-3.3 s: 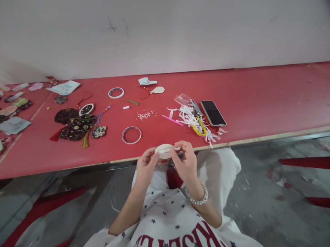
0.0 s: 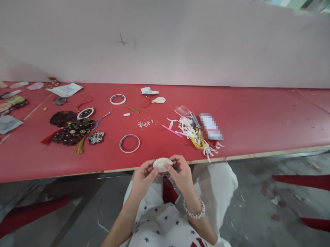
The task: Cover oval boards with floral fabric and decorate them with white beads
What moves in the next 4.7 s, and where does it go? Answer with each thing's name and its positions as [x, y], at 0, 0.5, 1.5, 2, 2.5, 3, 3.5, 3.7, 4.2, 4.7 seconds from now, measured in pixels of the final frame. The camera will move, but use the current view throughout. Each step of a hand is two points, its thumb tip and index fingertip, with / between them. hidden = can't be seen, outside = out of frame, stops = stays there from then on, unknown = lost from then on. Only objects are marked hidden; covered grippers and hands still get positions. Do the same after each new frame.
left hand: [160, 167]/[157, 162] [164, 165]/[161, 161] [161, 163]/[159, 159] [159, 163]/[160, 159] [157, 162]/[158, 160] [158, 164]/[156, 161] [162, 166]/[160, 167] [161, 167]/[160, 169] [157, 165]/[156, 165] [156, 172]/[160, 154]
right hand: [167, 164]/[170, 160] [174, 162]/[174, 162] [171, 163]/[172, 162] [173, 162]/[173, 159] [173, 161]/[174, 157] [168, 162]/[168, 164] [163, 169]/[166, 169] [169, 169]/[169, 172] [170, 163]/[170, 168] [166, 167]/[167, 173]

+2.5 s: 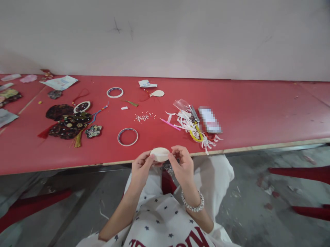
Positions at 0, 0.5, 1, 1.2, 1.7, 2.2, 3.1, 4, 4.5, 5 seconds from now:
oval board with cream back and floral front: [160, 154] [158, 157] [158, 160] [159, 162] [160, 155] [159, 158] [159, 163] [162, 166] [154, 148] [154, 149]
left hand: [155, 154]/[156, 152] [156, 156]/[154, 153] [159, 158]/[158, 159] [159, 159]/[158, 161] [155, 157]/[154, 158] [154, 164]/[158, 147] [158, 160]/[156, 158] [159, 165]/[158, 162] [154, 156]/[158, 151] [126, 147]/[128, 144]
right hand: [171, 153]/[172, 149] [166, 154]/[166, 156] [161, 161]/[164, 161] [167, 161]/[166, 164] [168, 155]/[168, 160] [164, 159]/[165, 165] [177, 151]/[171, 150] [169, 157]/[167, 161] [170, 147]/[167, 146] [171, 148]/[169, 146]

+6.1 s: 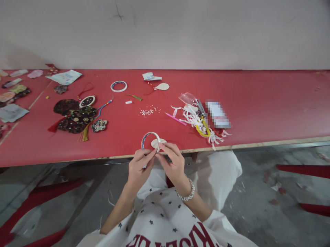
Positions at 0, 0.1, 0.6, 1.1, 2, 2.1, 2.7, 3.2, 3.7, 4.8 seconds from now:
white double-sided tape roll: [151, 143] [148, 146] [143, 148] [143, 148] [146, 140] [146, 140] [117, 135] [128, 133] stops
left hand: [152, 158]/[159, 151] [151, 161]/[157, 153] [146, 162]/[151, 154] [146, 160]/[152, 154] [151, 148]/[151, 150] [151, 148]/[150, 151] [124, 139]/[126, 140] [150, 149]/[149, 140] [155, 147]/[153, 141] [155, 147]/[153, 141]
right hand: [158, 155]/[157, 147] [158, 157]/[155, 153] [152, 158]/[151, 150] [152, 157]/[152, 154] [166, 147]/[165, 147] [166, 147]/[166, 147] [188, 145]/[185, 145] [165, 144]/[165, 147] stops

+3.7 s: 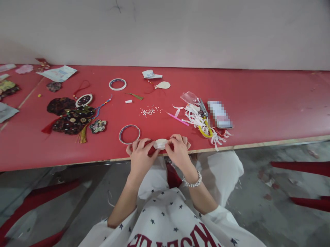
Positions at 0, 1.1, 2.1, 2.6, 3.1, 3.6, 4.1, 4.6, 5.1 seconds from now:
white double-sided tape roll: [129, 134] [129, 134] [129, 134] [129, 134] [129, 134] [146, 143] [155, 148] stops
left hand: [157, 148]/[155, 142] [158, 148]/[155, 142] [159, 156]/[160, 148] [162, 156]/[163, 146] [137, 147]/[140, 140] [147, 153]/[148, 152] [158, 161]/[161, 160] stops
right hand: [168, 144]/[168, 147] [167, 143]/[168, 146] [167, 143]/[168, 145] [172, 141]/[171, 137] [168, 141]/[170, 139] [160, 150]/[159, 139] [163, 157]/[163, 152] stops

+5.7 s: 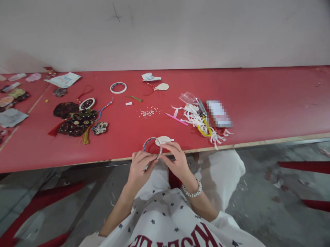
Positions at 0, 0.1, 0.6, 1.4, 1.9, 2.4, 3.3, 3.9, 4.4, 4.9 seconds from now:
oval board with cream back and floral front: [163, 141] [163, 141] [163, 141] [163, 141] [163, 141] [163, 141] [164, 145] [167, 149] [167, 150] [165, 151]
white double-sided tape roll: [152, 149] [152, 150] [148, 145] [143, 143] [142, 140] [126, 134] [134, 135] stops
left hand: [156, 159]/[158, 158] [156, 159]/[158, 158] [153, 153]/[153, 153] [148, 148]/[149, 150] [146, 146]/[148, 147] [132, 140]/[133, 139] [160, 147]/[161, 143] [166, 152]/[166, 150] [165, 151]/[166, 151] [162, 150]/[165, 152]
right hand: [160, 155]/[160, 147] [162, 154]/[161, 150] [160, 158]/[160, 156] [163, 153]/[161, 155] [162, 153]/[158, 156] [173, 148]/[175, 145] [169, 153]/[172, 149] [174, 149]/[176, 148] [174, 148]/[175, 148] [171, 149]/[172, 150]

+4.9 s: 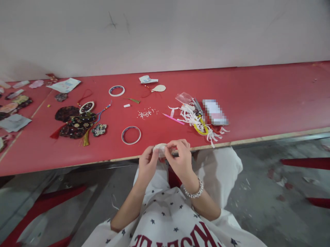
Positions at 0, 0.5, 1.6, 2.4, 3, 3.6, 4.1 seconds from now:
oval board with cream back and floral front: [160, 150] [160, 152] [157, 143] [157, 143] [157, 143] [159, 147] [164, 150]
white double-sided tape roll: [131, 135] [131, 135] [147, 141] [139, 146] [127, 136] [131, 137] [131, 137]
left hand: [158, 148]/[161, 151] [154, 148]/[160, 151] [153, 151]/[154, 148] [143, 153]/[144, 155] [130, 143]/[131, 142] [156, 145]/[159, 145] [161, 148]/[162, 147]
right hand: [167, 148]/[167, 148] [165, 147]/[165, 151] [157, 148]/[152, 143] [158, 152]/[158, 152] [162, 147]/[165, 140] [159, 153]/[163, 146] [170, 145]/[176, 135]

